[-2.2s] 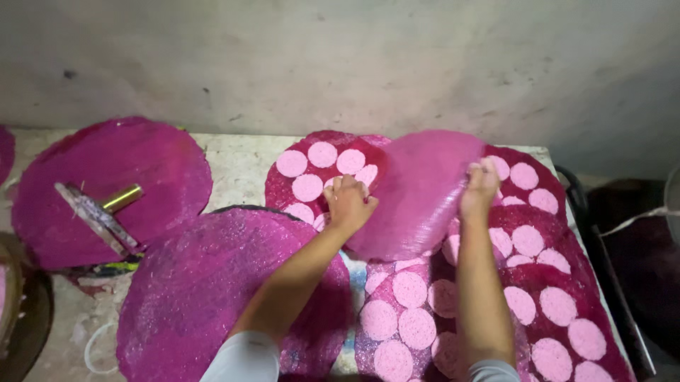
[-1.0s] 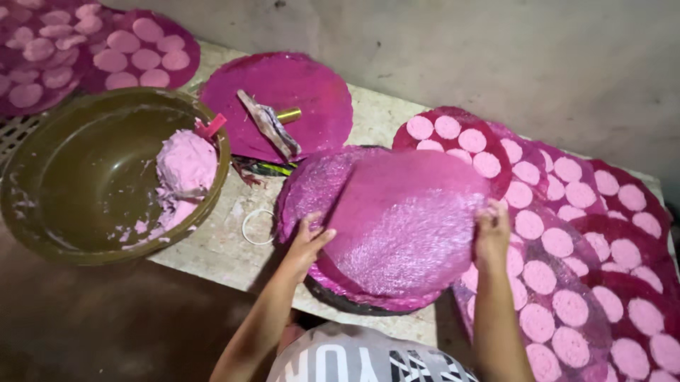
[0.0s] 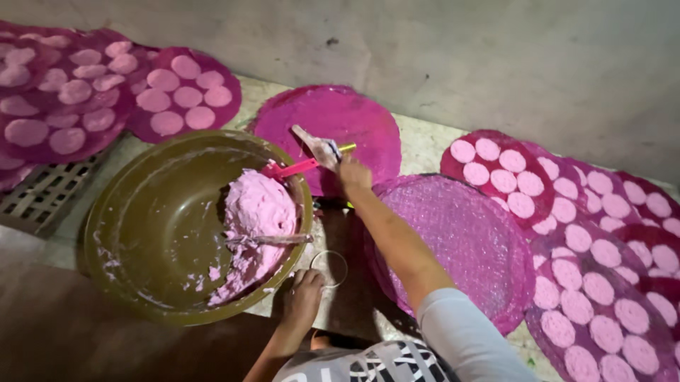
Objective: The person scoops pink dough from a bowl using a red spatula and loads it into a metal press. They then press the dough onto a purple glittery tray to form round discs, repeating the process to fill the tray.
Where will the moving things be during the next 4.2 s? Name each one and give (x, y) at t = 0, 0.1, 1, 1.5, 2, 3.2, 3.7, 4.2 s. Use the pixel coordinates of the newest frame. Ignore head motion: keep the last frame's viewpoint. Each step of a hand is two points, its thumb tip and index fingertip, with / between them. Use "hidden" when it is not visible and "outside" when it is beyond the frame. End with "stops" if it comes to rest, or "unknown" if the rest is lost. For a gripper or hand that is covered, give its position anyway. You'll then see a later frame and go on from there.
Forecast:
metal dough press: (322, 150) (330, 138) (459, 328) (322, 262) (147, 227) (141, 235) (134, 200) (210, 207)
white ring mold: (328, 268) (329, 261) (425, 236) stops
long flat dough stick: (274, 240) (274, 240) (274, 240) hidden hidden hidden (283, 215) (295, 217)
left hand: (323, 289)/(323, 281) (325, 284)/(326, 276) (452, 350)/(466, 328) (302, 284)/(314, 258) (173, 251)/(174, 243) (172, 228)/(154, 212) (156, 202)/(126, 176) (220, 238)/(222, 206)
right hand: (336, 173)/(348, 161) (344, 167)/(356, 159) (530, 346)/(516, 288) (479, 282)/(459, 269) (280, 215)/(266, 190) (294, 250)/(284, 234) (316, 220)/(314, 214) (250, 229)/(234, 205)

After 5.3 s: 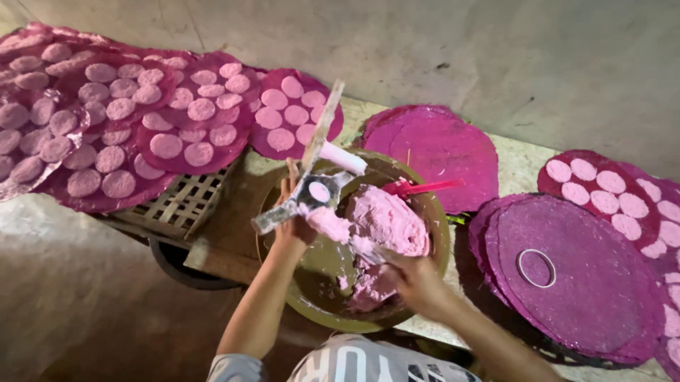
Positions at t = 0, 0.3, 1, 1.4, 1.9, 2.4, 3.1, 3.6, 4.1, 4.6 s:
metal dough press: (316, 186) (346, 222) (340, 230) (338, 223) (321, 222) (298, 206) (307, 185) (313, 214) (306, 190) (427, 249)
long flat dough stick: (367, 247) (391, 225) (440, 247) (454, 239) (441, 229) (376, 216) (360, 249) (428, 174) (369, 197) (343, 245)
left hand: (326, 198)/(313, 169) (359, 227)/(353, 199) (357, 245)/(358, 222) (354, 242)/(343, 214) (341, 241)/(330, 190) (321, 200)/(315, 194) (317, 194)/(308, 174) (305, 250)/(313, 231) (310, 225)/(311, 205) (410, 289)/(424, 270)
right hand: (392, 272)/(381, 254) (395, 239)/(399, 248) (388, 255)/(378, 235) (407, 245)/(389, 225) (457, 241)/(419, 214) (416, 246)/(389, 227) (386, 267)/(373, 243) (462, 194)/(454, 181) (395, 216)/(385, 205) (512, 224)/(451, 181)

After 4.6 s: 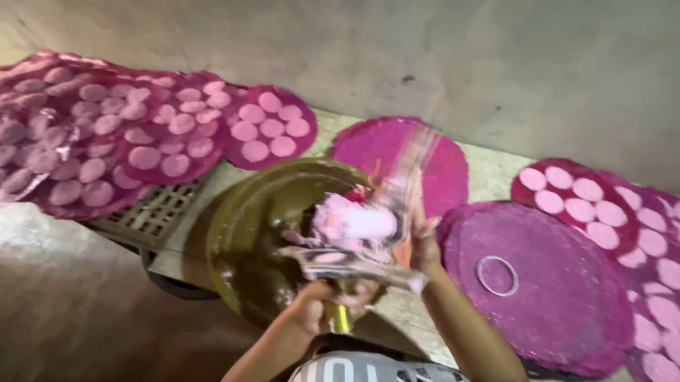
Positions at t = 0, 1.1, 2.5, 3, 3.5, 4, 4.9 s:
metal dough press: (361, 253) (553, 274) (518, 255) (520, 251) (529, 261) (650, 282) (508, 226)
white ring mold: (497, 276) (497, 276) (497, 276) (497, 276) (497, 276) (502, 264) (496, 242)
left hand: (347, 292)/(365, 274) (484, 224)/(523, 195) (440, 199)/(456, 208) (448, 194)/(462, 202) (465, 238)/(464, 218) (502, 293)/(488, 233) (455, 179)/(461, 189)
right hand: (428, 227)/(386, 187) (616, 291)/(564, 321) (548, 267)/(539, 287) (555, 261)/(556, 291) (593, 294)/(543, 278) (676, 337)/(630, 298) (541, 231)/(542, 260)

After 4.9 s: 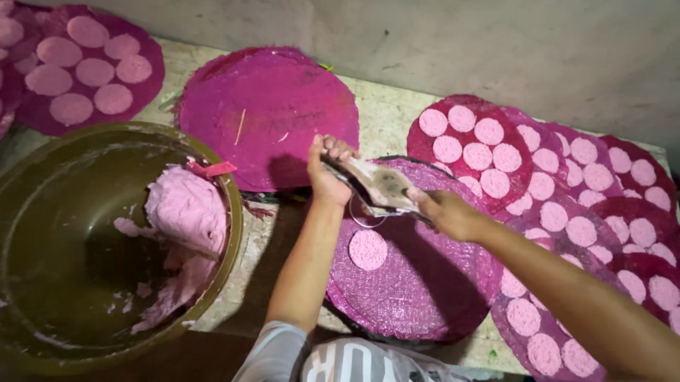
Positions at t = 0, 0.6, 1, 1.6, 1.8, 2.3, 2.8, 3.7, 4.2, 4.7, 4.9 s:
metal dough press: (380, 188) (384, 179) (375, 189) (380, 175) (388, 172) (458, 186) (498, 220) (429, 340) outside (191, 281) (157, 259)
white ring mold: (368, 209) (368, 209) (368, 209) (368, 209) (368, 209) (361, 206) (362, 202) (402, 178) stops
left hand: (317, 136)/(327, 148) (328, 134)/(333, 146) (323, 137)/(325, 153) (333, 117)/(341, 129) (339, 159)/(352, 167) (350, 207)/(338, 177) (369, 223)/(349, 174) (429, 355)/(437, 329) (327, 368)/(352, 349) (199, 317)/(227, 297) (168, 299)/(176, 286)
right hand: (413, 192)/(421, 219) (414, 186)/(422, 206) (405, 190)/(412, 218) (415, 184)/(422, 210) (422, 186)/(423, 215) (478, 224)/(444, 238) (507, 265)/(468, 268) outside/(493, 344) outside (270, 219)/(247, 204) (190, 259)/(139, 257)

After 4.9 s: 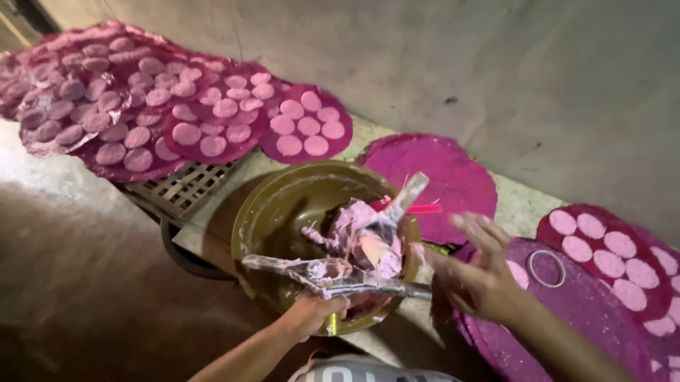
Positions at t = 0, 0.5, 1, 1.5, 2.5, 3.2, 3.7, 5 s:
metal dough press: (345, 267) (306, 263) (262, 247) (260, 242) (257, 247) (260, 250) (261, 254) (262, 247)
long flat dough stick: (324, 242) (360, 278) (363, 257) (386, 229) (368, 225) stops
red plastic spatula: (409, 208) (409, 208) (409, 208) (409, 208) (390, 282) (338, 284) (355, 243) (327, 273)
left hand: (346, 302)/(352, 294) (307, 293)/(310, 276) (282, 255)/(268, 228) (278, 252)/(265, 225) (276, 256)/(265, 241) (282, 260)/(265, 230) (283, 259)/(270, 237) (285, 256)/(272, 236)
right hand: (427, 268)/(419, 252) (356, 267)/(338, 266) (374, 261)/(375, 252) (414, 251)/(403, 235) (396, 279)/(393, 285) (360, 283)/(357, 289) (370, 256)/(375, 258) (351, 287)/(353, 287)

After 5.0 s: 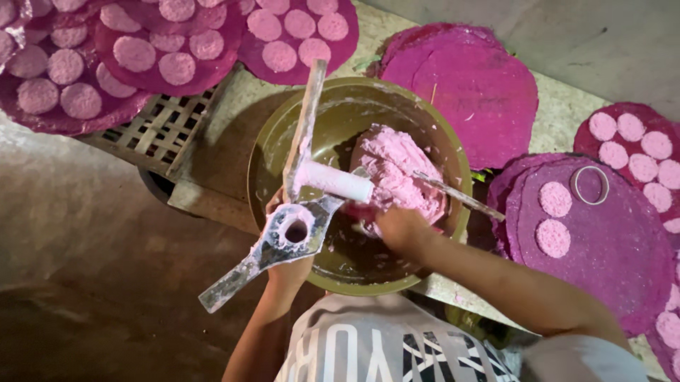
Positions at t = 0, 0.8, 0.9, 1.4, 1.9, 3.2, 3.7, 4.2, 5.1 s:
metal dough press: (294, 212) (297, 213) (295, 212) (295, 210) (291, 207) (289, 200) (284, 200) (280, 206) (247, 79)
red plastic spatula: (361, 215) (387, 245) (373, 232) (345, 220) (362, 214) (396, 198) (431, 182) (441, 130) (441, 130)
left hand: (323, 218)/(305, 199) (324, 217)/(305, 201) (323, 214)/(306, 203) (320, 214)/(302, 199) (320, 210)/(300, 200) (313, 207)/(295, 191) (310, 204)/(294, 187) (302, 219)/(297, 212) (266, 115)/(257, 99)
right hand: (388, 226)/(389, 225) (397, 259)/(389, 250) (388, 256)/(395, 248) (364, 224)/(365, 222) (379, 229)/(376, 212) (418, 212)/(415, 197) (460, 190)/(467, 192) (446, 92)/(448, 88) (463, 253)/(437, 241)

